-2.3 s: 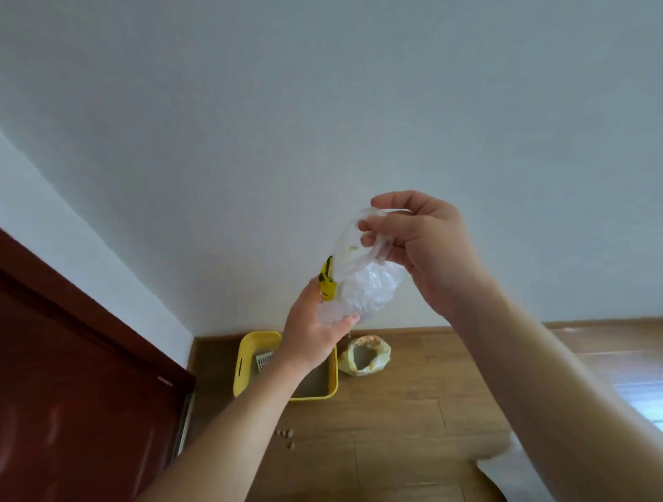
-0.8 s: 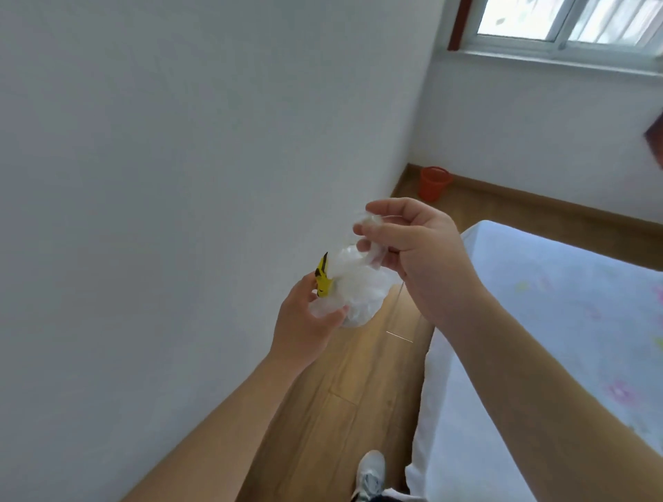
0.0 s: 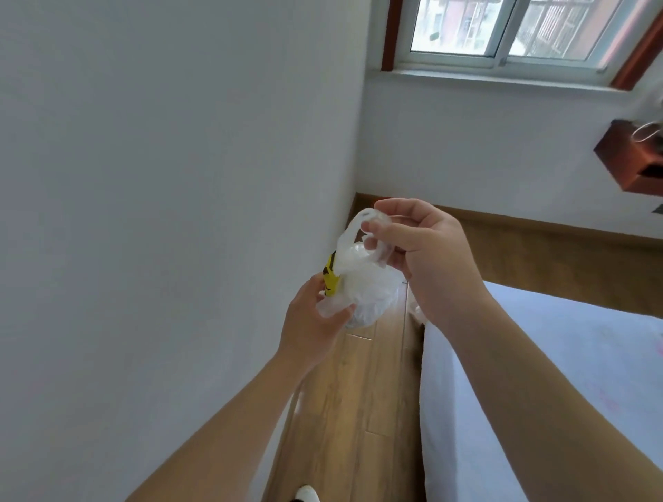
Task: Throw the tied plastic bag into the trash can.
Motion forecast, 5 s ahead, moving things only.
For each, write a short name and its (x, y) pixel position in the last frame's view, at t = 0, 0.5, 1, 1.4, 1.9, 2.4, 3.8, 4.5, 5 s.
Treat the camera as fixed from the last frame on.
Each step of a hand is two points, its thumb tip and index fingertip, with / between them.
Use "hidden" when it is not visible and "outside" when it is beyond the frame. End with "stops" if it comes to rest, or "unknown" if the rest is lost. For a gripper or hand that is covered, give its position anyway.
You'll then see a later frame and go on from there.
tied white plastic bag: (364, 279) (413, 193) (417, 140) (424, 122) (411, 143) (393, 186) (388, 214) stops
left hand: (356, 299)/(340, 281) (416, 177)/(404, 169) (420, 119)/(413, 112) (422, 96)/(419, 88) (415, 115)/(410, 113) (397, 162)/(394, 161) (402, 125)/(399, 127) (434, 87)/(430, 91) (459, 83)/(458, 88)
right hand: (370, 226)/(375, 209) (442, 112)/(445, 104) (441, 64)/(443, 58) (441, 52)/(442, 47) (426, 84)/(426, 81) (402, 144)/(401, 141) (416, 120)/(419, 123) (460, 87)/(462, 94) (479, 86)/(483, 92)

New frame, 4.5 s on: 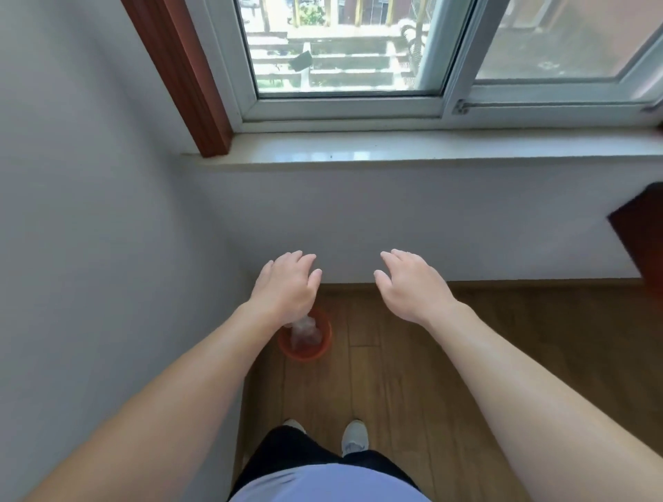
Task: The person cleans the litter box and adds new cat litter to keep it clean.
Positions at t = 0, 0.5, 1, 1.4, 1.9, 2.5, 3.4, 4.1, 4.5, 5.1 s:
left hand: (316, 267)/(311, 256) (378, 285)/(377, 273) (499, 411)/(491, 388) outside unknown
right hand: (382, 271)/(390, 269) (436, 318)/(445, 306) outside/(628, 500) outside unknown

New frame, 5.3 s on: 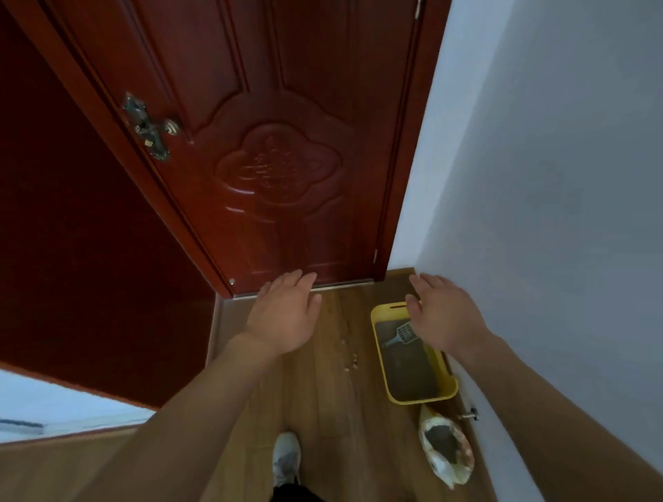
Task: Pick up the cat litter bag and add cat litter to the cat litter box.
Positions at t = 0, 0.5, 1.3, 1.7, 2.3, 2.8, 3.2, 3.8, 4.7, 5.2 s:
open cat litter bag: (445, 446) (445, 446) (445, 446) (445, 446) (445, 446) (445, 449) (442, 448) (442, 446) (444, 438) (429, 414)
left hand: (318, 292)/(312, 269) (403, 248)/(410, 234) (505, 372)/(520, 362) (460, 433)/(475, 427) (438, 434)/(451, 430) (433, 431)/(448, 427) (432, 430)/(447, 428) (428, 424)/(443, 423) (428, 417)/(440, 411) (412, 397)/(423, 391)
right hand: (407, 292)/(411, 273) (463, 282)/(473, 281) (537, 416)/(548, 413) (475, 455)/(485, 451) (446, 462)/(457, 453) (443, 467)/(462, 462) (438, 469)/(450, 459) (448, 469)/(449, 470) (452, 454)/(453, 455) (435, 417)/(436, 418)

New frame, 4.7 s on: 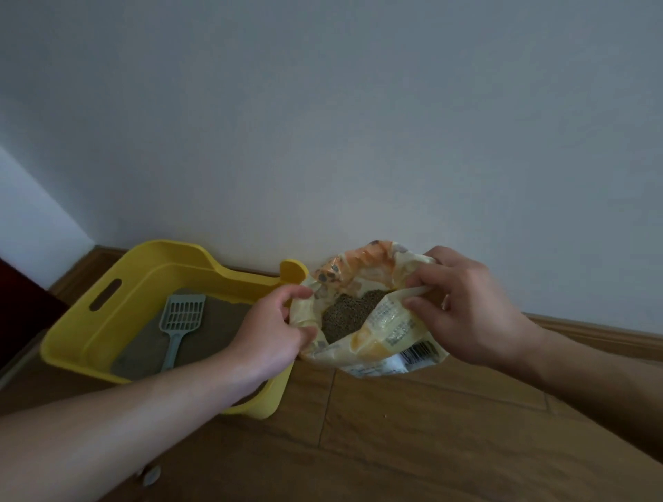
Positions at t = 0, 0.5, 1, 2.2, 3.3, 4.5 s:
open cat litter bag: (369, 313) (304, 320) (291, 323) (280, 325) (283, 327) (290, 319)
left hand: (316, 326)/(315, 288) (259, 341)/(259, 307) (243, 347)/(246, 317) (233, 365)/(246, 333) (240, 359)/(255, 344) (245, 352)/(254, 312)
right hand: (407, 298)/(409, 297) (315, 288)/(316, 285) (271, 282)/(272, 277) (231, 275)/(228, 272) (236, 277)/(230, 274) (270, 269)/(264, 266)

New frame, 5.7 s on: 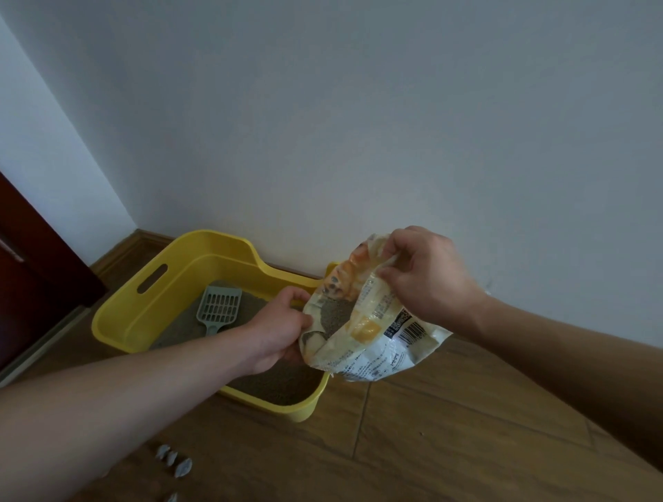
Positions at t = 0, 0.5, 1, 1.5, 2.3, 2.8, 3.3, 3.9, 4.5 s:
open cat litter bag: (370, 319) (392, 315) (419, 316) (442, 322) (435, 343) (437, 353) (439, 357) (439, 358) (445, 358)
left hand: (310, 319)/(316, 300) (329, 310)/(333, 287) (352, 302)/(360, 279) (375, 298)/(389, 278) (378, 328)/(394, 311) (381, 334)/(398, 316) (389, 337)/(404, 322) (392, 339)/(402, 319) (400, 341)/(408, 314)
right hand: (383, 267)/(388, 266) (417, 270)/(423, 269) (460, 279)/(468, 281) (498, 315)/(513, 319) (484, 357)/(496, 358) (480, 368)/(493, 367) (480, 371)/(490, 369) (480, 368)/(487, 361) (488, 364)/(492, 352)

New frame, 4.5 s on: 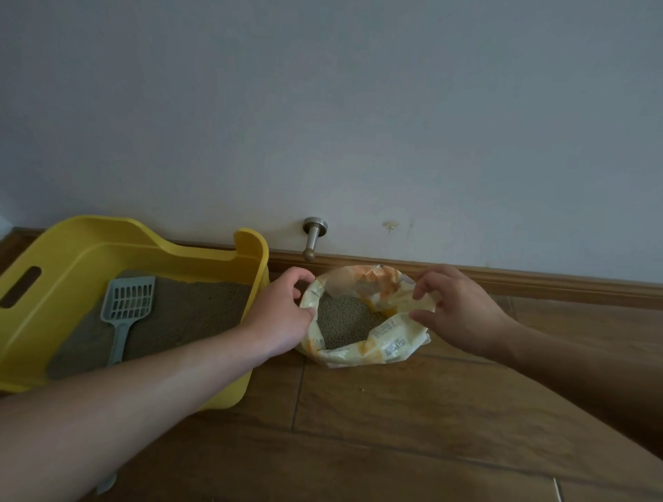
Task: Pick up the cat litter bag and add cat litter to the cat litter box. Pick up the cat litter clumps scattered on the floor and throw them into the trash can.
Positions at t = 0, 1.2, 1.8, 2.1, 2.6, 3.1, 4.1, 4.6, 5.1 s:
open cat litter bag: (363, 316) (413, 308) (413, 308) (413, 308) (413, 308) (413, 308) (413, 308) (413, 308) hidden
left hand: (314, 306)/(319, 275) (259, 264)/(259, 229) (101, 200)/(125, 163) unknown
right hand: (408, 312)/(412, 299) (311, 263)/(318, 259) (206, 189)/(229, 165) outside unknown

